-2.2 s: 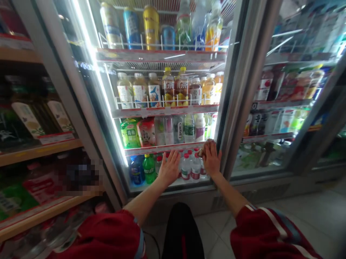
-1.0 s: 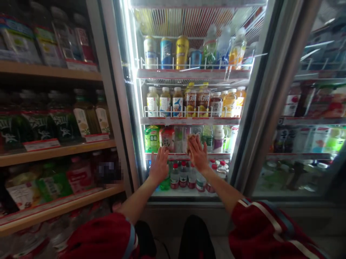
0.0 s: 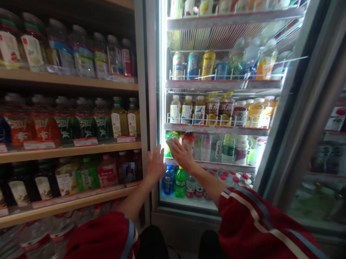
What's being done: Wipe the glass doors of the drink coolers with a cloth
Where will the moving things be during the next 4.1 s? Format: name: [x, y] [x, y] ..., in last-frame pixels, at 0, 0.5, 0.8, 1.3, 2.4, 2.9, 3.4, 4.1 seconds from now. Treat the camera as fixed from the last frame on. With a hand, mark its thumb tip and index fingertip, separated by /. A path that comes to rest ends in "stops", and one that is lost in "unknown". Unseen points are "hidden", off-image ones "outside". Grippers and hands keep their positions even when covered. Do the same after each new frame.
beige patterned cloth: [173, 145] [182, 138] [195, 139] [208, 143] [243, 147] [260, 152] [256, 141] [214, 133]
left hand: [163, 162]/[163, 148] [155, 145]/[158, 130] [175, 152]/[178, 137] [193, 154]/[195, 140] [218, 159]/[222, 146] [222, 159]/[227, 147] [210, 151]/[213, 138] [182, 143]/[183, 130]
right hand: [173, 151]/[167, 143] [180, 146]/[175, 136] [194, 148]/[188, 137] [208, 152]/[203, 140] [241, 153]/[240, 143] [257, 157]/[262, 146] [252, 145]/[254, 134] [214, 140]/[209, 128]

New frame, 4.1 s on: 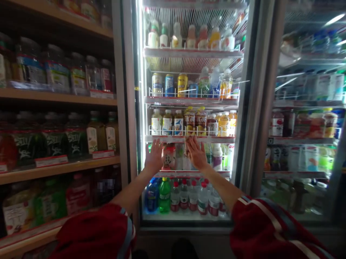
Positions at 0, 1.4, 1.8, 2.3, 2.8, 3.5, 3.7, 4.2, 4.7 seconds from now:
beige patterned cloth: [191, 145] [145, 147] [160, 145] [180, 145] [182, 155] [163, 158] [155, 169] [152, 175] [165, 165]
left hand: [162, 155]/[162, 143] [136, 160]/[136, 146] [147, 159]/[146, 146] [165, 164]/[164, 151] [168, 170]/[167, 156] [152, 180]/[151, 166] [147, 183]/[146, 168] [140, 190]/[141, 176] [149, 191]/[149, 176]
right hand: [191, 150]/[186, 140] [145, 154]/[137, 147] [161, 150]/[153, 140] [180, 152]/[175, 142] [181, 162]/[177, 152] [163, 169]/[157, 159] [155, 174]/[148, 166] [154, 181]/[146, 174] [164, 176]/[159, 166]

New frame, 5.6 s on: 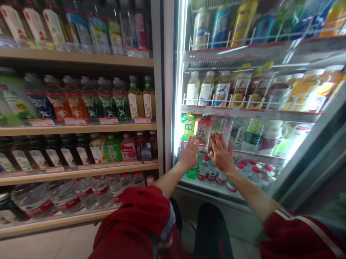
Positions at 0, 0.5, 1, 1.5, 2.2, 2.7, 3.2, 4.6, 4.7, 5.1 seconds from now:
beige patterned cloth: [214, 143] [218, 144] [220, 141] [207, 143] [199, 159] [191, 157] [192, 161] [191, 132] stops
left hand: [197, 154]/[198, 141] [198, 153]/[200, 139] [191, 153]/[191, 140] [204, 150]/[200, 141] [195, 157]/[195, 155] [194, 160]/[190, 160] [193, 161]/[189, 161] [182, 155]/[184, 141] stops
right hand: [212, 150]/[210, 137] [217, 151]/[215, 139] [217, 149]/[214, 139] [207, 146]/[205, 140] [202, 153]/[202, 148] [204, 155]/[206, 149] [199, 162]/[201, 152] [197, 138]/[187, 129] stops

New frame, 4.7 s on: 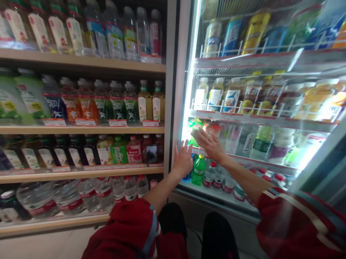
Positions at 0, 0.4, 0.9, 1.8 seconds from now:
beige patterned cloth: [198, 136] [200, 136] [217, 133] [224, 145]
left hand: [189, 157]/[191, 144] [187, 158]/[189, 145] [194, 156]/[197, 144] [198, 157]/[202, 145]
right hand: [203, 142]/[194, 133] [204, 143]/[196, 134] [216, 145]/[212, 135] [224, 153]/[219, 141]

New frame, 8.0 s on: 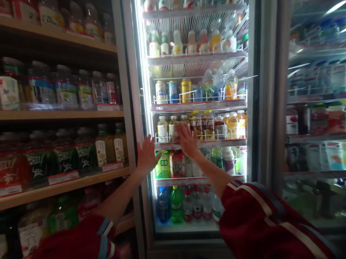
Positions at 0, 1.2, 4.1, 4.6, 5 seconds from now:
beige patterned cloth: [181, 132] [211, 140] [187, 136] [206, 122] [186, 136]
left hand: [159, 151]/[154, 137] [193, 158]/[193, 143] [181, 149]/[175, 133] unknown
right hand: [178, 139]/[174, 131] [208, 149]/[207, 138] [188, 147]/[185, 135] [203, 130]/[203, 118] unknown

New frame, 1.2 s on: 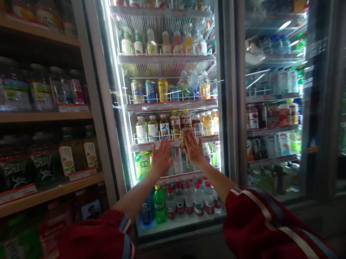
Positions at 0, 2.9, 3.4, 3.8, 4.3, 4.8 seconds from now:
beige patterned cloth: [187, 138] [164, 135] [181, 121] [163, 135] [141, 152] [136, 157]
left hand: [171, 156]/[170, 142] [157, 149]/[150, 132] unknown
right hand: [185, 147]/[184, 136] [166, 146]/[162, 134] [178, 129]/[178, 117] unknown

